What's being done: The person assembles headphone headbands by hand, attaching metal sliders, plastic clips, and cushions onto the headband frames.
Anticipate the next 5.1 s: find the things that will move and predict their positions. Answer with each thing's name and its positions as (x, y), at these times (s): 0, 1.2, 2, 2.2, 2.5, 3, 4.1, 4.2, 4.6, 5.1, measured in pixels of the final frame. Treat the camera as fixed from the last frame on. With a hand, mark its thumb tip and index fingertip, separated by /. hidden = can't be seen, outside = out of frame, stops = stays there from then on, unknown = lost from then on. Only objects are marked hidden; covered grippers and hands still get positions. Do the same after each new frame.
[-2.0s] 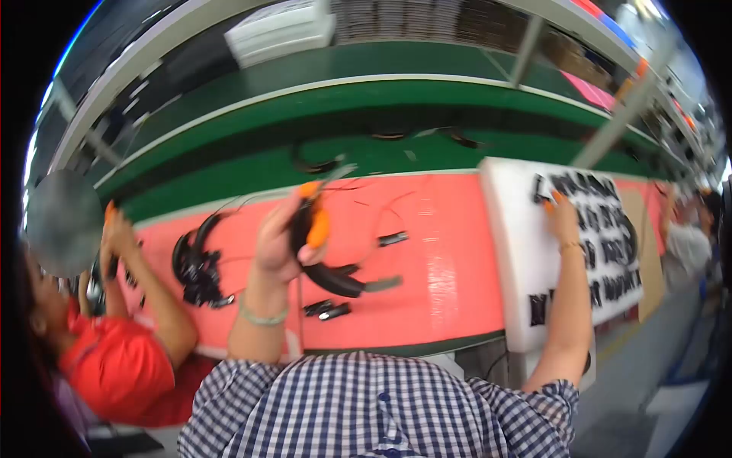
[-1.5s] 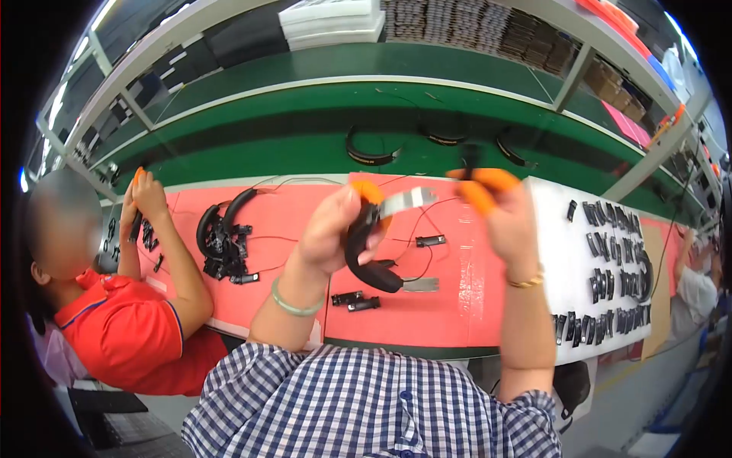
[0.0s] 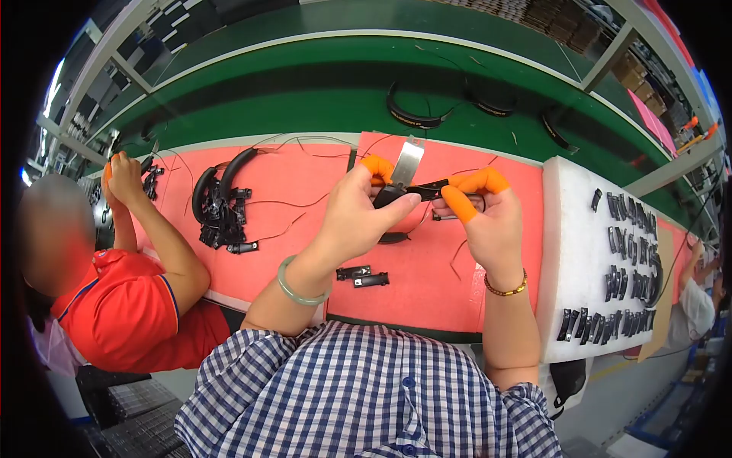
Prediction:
black padded headband with metal ends: (387, 200) (393, 215) (394, 227) (390, 230) (395, 232) (398, 245) (390, 248) (392, 243) (378, 242) (383, 238)
black plastic slider clip: (429, 190) (437, 203) (437, 211) (452, 207) (458, 208) (449, 226) (441, 227) (442, 216) (433, 164) (442, 144)
left hand: (411, 202)/(398, 179) (418, 200)/(400, 193) (427, 197)/(409, 183) (424, 194)/(414, 171) (428, 197)/(426, 167) (428, 214)/(425, 206) (418, 212)/(426, 181) (418, 204)/(428, 174) (401, 171)/(400, 149) (409, 176)/(410, 152)
right hand: (450, 188)/(454, 187) (460, 195)/(463, 195) (437, 222)/(444, 199) (449, 221)/(466, 199) (454, 225)/(473, 200) (439, 259)/(462, 200) (470, 244)/(457, 227) (469, 229)/(462, 213) (445, 167)/(453, 151) (444, 154)/(447, 137)

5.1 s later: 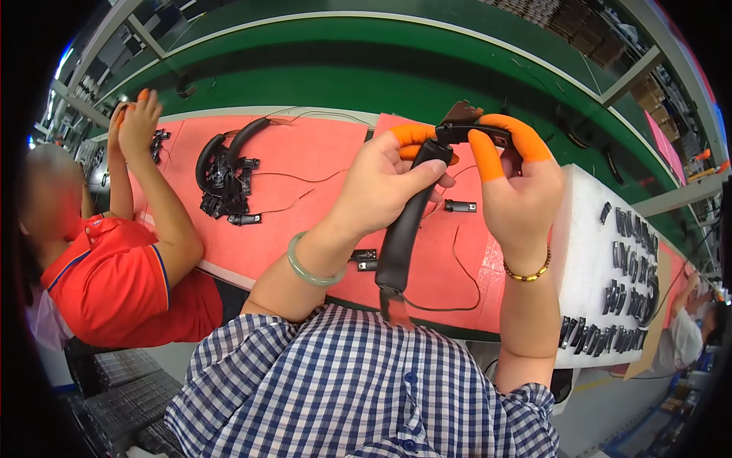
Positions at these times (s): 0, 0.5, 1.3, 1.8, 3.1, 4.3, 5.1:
black padded headband with metal ends: (404, 223) (405, 228) (398, 241) (404, 238) (410, 255) (392, 257) (386, 261)
black plastic slider clip: (478, 134) (483, 154) (479, 170) (483, 167) (477, 191) (483, 200) (490, 194)
left hand: (439, 161)/(440, 138) (446, 165)/(441, 138) (442, 172)/(437, 145) (441, 176)/(435, 144) (456, 203)/(446, 179) (443, 200)/(452, 174) (445, 204)/(450, 182)
right hand: (478, 144)/(484, 127) (492, 164)/(496, 148) (486, 187)/(490, 166) (485, 177)/(491, 158) (497, 211)/(492, 193) (484, 209)/(507, 161) (488, 204)/(524, 192)

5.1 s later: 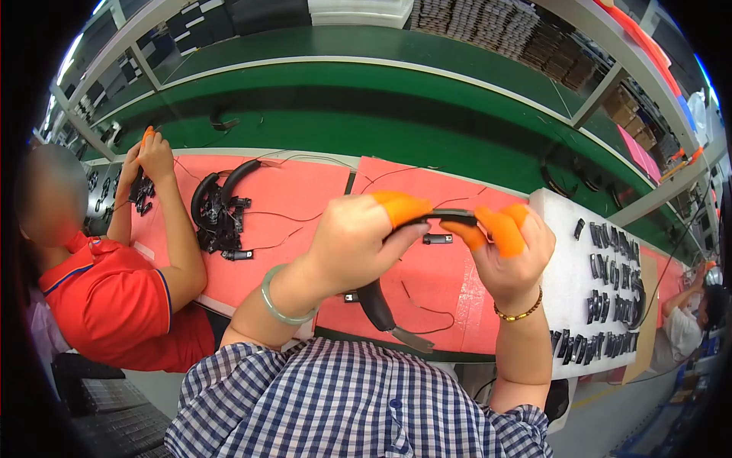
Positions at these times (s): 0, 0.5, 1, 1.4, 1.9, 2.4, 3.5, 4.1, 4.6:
black padded headband with metal ends: (368, 281) (367, 279) (387, 256) (412, 233) (428, 256) (431, 268) (428, 248) (435, 223) (427, 224)
black plastic slider clip: (453, 219) (442, 249) (449, 251) (455, 192) (465, 214) (465, 221) (484, 217) (500, 232) (493, 299)
left hand: (416, 231)/(418, 211) (420, 235)/(419, 213) (432, 263)/(432, 243) (449, 193)/(445, 188) (453, 235)/(451, 219) (453, 255)/(450, 226) (450, 256)/(455, 227) (439, 245)/(447, 206) (426, 147)/(447, 140)
right hand: (452, 227)/(481, 213) (449, 252)/(458, 234) (466, 254)/(463, 228) (485, 197)/(480, 191) (466, 207)/(460, 206) (464, 210)/(458, 212) (497, 199)/(485, 201) (513, 222)/(506, 211) (473, 311)/(478, 286)

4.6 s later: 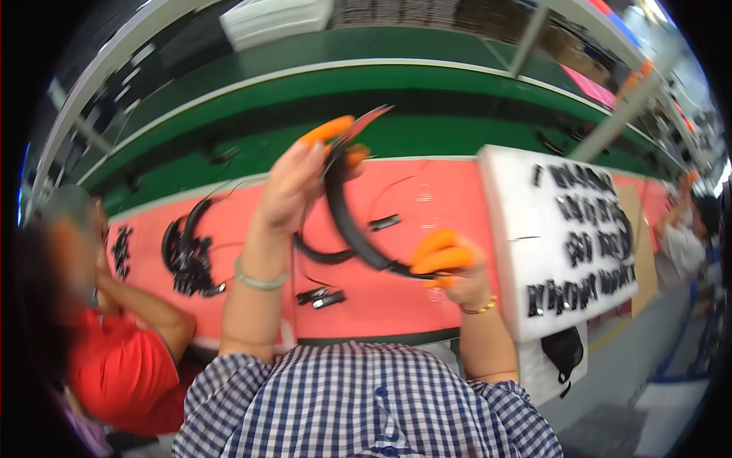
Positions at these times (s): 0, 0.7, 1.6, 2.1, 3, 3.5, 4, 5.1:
black padded headband with metal ends: (341, 218) (303, 219) (323, 247) (327, 257) (329, 290) (319, 279) (310, 290) (326, 282)
black plastic slider clip: (431, 274) (342, 238) (366, 257) (372, 264) (403, 314) (369, 312) (371, 331) (383, 355)
black plastic slider clip: (538, 176) (514, 157) (371, 219) (373, 230) (372, 248) (365, 235) (356, 246) (358, 197)
left hand: (319, 145)/(345, 130) (339, 220)/(333, 189) (351, 220)/(347, 186) (359, 232)/(352, 198) (350, 232)/(341, 201) (344, 217)/(351, 206) (330, 238)/(328, 195) (337, 231)/(340, 195)
right hand: (417, 290)/(415, 263) (522, 157)/(518, 154) (390, 222)/(386, 195) (399, 227)/(397, 207) (397, 263)/(383, 240) (389, 243)/(393, 235) (393, 255)/(379, 244) (368, 208)/(367, 188)

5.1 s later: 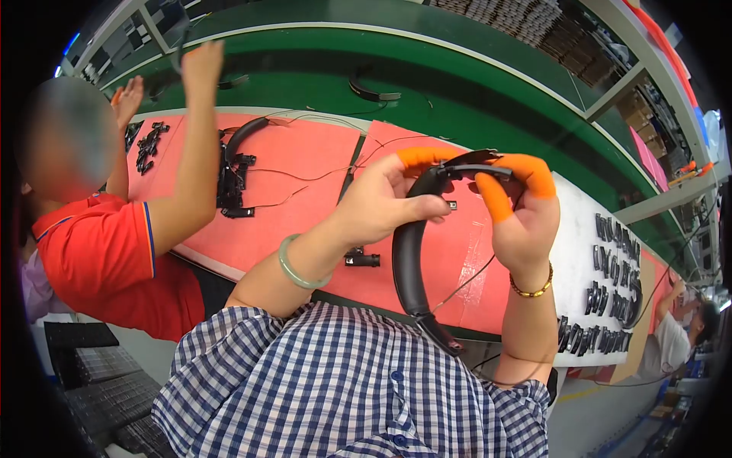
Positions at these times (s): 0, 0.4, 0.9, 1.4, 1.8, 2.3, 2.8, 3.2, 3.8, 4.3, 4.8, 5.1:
black padded headband with metal ends: (406, 243) (398, 240) (393, 234) (389, 247) (380, 240) (394, 238) (394, 223) (394, 224) (385, 240) (395, 247) (384, 244) (385, 248)
black plastic slider clip: (440, 335) (380, 308) (367, 303) (362, 325) (380, 320) (375, 326) (306, 262) (314, 289) (380, 325) (442, 340) (420, 304) (438, 292)
black plastic slider clip: (480, 171) (474, 162) (473, 171) (472, 204) (462, 201) (476, 162) (461, 139) (459, 143) (469, 174) (465, 168) (473, 206) (458, 241)
left hand: (442, 195)/(449, 161) (430, 176)/(433, 154) (419, 185)/(424, 172) (426, 194)/(433, 183) (418, 192)/(425, 180) (425, 188)/(423, 174) (421, 171)/(424, 156) (419, 173)/(423, 155) (438, 187)/(438, 166) (441, 190)/(436, 171) (431, 199)/(435, 177) (442, 228)/(447, 216)
right hand: (478, 185)/(488, 166) (477, 164)/(477, 152) (476, 177)/(479, 164) (481, 206)/(487, 205) (476, 215)/(478, 210) (470, 170)/(486, 156) (465, 145)/(470, 128) (465, 152)/(473, 138) (474, 186)/(477, 165) (470, 171)/(483, 144) (467, 205)/(487, 200) (458, 239)/(473, 234)

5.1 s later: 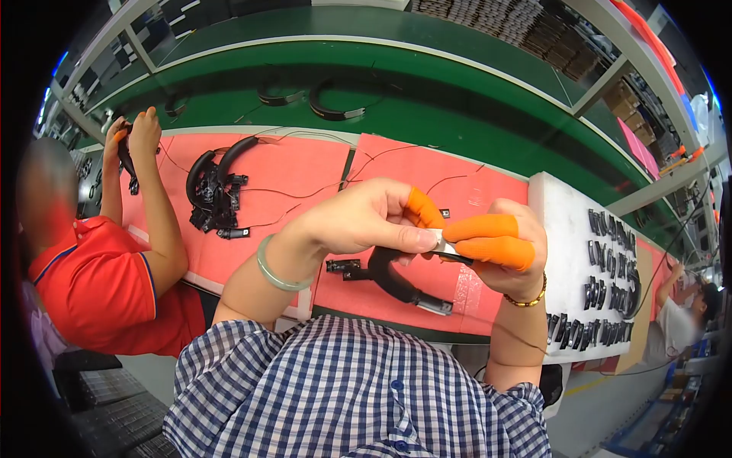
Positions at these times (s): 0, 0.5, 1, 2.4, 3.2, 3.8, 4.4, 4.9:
black padded headband with metal ends: (380, 266) (396, 261) (394, 258) (426, 252) (428, 250) (427, 236) (437, 246) (431, 241)
black plastic slider clip: (433, 305) (462, 300) (454, 294) hidden hidden hidden (450, 203) (453, 194)
black plastic slider clip: (451, 254) (459, 242) (461, 247) (467, 207) (463, 206) (465, 198) (477, 212) (469, 211)
left hand: (434, 243)/(438, 230) (428, 232)/(439, 230) (426, 235)/(445, 223) (454, 215)/(450, 208) (463, 211)/(454, 206) (452, 219)/(444, 205) (447, 248)/(453, 221) (453, 242)/(451, 216)
right hand: (451, 252)/(464, 246) (457, 234)/(480, 222) (471, 234)/(477, 229) (468, 197)/(458, 202) (471, 193)/(464, 194) (460, 197)/(458, 197) (477, 204)/(473, 208) (462, 214)/(463, 206)

